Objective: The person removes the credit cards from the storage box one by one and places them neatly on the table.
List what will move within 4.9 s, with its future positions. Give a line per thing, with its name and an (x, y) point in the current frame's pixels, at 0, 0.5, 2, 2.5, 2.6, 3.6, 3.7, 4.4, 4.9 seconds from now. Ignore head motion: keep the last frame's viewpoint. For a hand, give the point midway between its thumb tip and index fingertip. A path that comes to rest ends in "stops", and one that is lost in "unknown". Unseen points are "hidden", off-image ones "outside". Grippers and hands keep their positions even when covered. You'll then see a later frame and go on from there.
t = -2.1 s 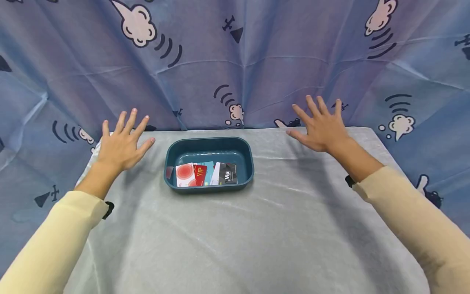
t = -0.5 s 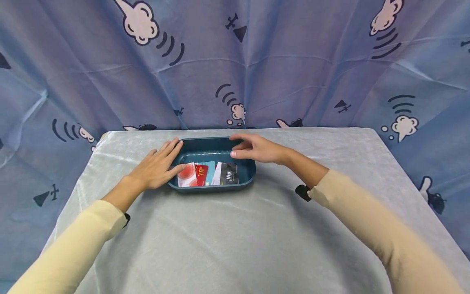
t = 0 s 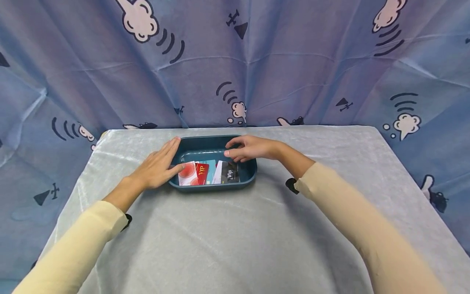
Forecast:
black VIP card: (230, 173) (230, 173) (230, 172) (230, 171) (231, 171) (233, 166) (233, 162) (246, 131) (266, 129)
right hand: (233, 151) (231, 155) (231, 158) (238, 159) (238, 159) (243, 151) (245, 148) (265, 127) (284, 125)

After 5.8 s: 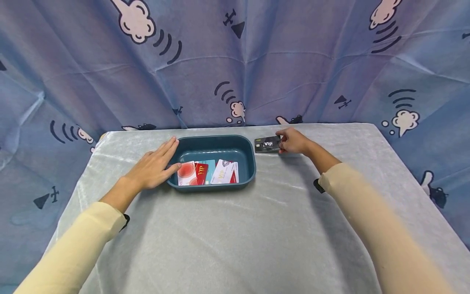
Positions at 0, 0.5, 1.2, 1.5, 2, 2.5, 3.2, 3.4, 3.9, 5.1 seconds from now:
right hand: (285, 139) (286, 143) (279, 136) (265, 131) (236, 138) (229, 147) (225, 155) (224, 156) (223, 160) (230, 160)

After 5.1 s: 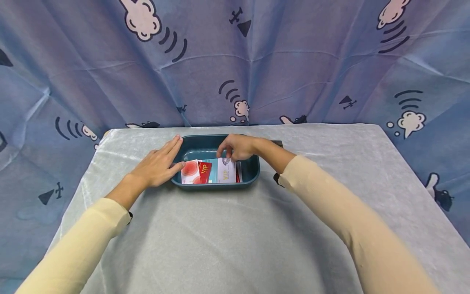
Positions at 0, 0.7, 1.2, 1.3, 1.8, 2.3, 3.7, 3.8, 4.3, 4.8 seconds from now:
white VIP card: (227, 170) (234, 162) (244, 143) (247, 139) (264, 123) (281, 127) (298, 144) stops
right hand: (233, 159) (243, 148) (258, 132) (263, 129) (282, 117) (298, 122) (316, 142) (316, 142) (316, 144) (303, 130)

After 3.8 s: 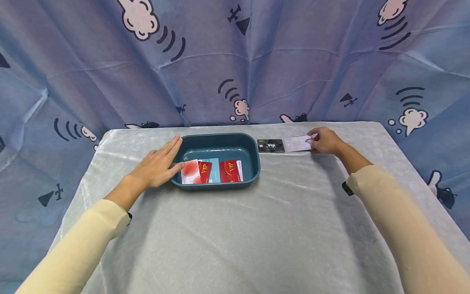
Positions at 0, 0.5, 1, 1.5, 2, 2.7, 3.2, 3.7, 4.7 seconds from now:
right hand: (317, 141) (317, 142) (304, 129) (263, 127) (240, 133) (235, 144) (233, 151) (229, 156) (232, 158)

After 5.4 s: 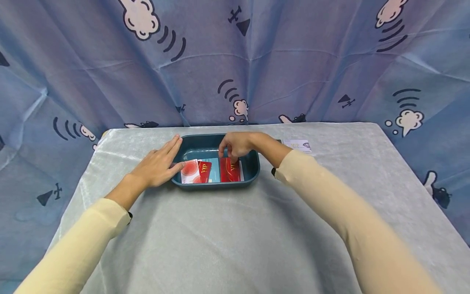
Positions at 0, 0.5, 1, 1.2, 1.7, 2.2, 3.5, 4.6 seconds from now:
red VIP card: (230, 169) (233, 169) (244, 157) (246, 148) (264, 131) (279, 135) (276, 159) (275, 160)
right hand: (234, 160) (237, 160) (250, 146) (259, 137) (281, 124) (295, 130) (291, 155) (290, 157)

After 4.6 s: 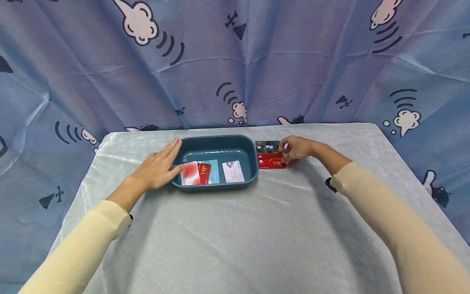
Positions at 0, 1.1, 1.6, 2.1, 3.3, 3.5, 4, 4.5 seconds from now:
red VIP card: (272, 161) (261, 162) stops
right hand: (288, 158) (241, 148) (236, 153) (233, 157) (232, 164) (235, 166) stops

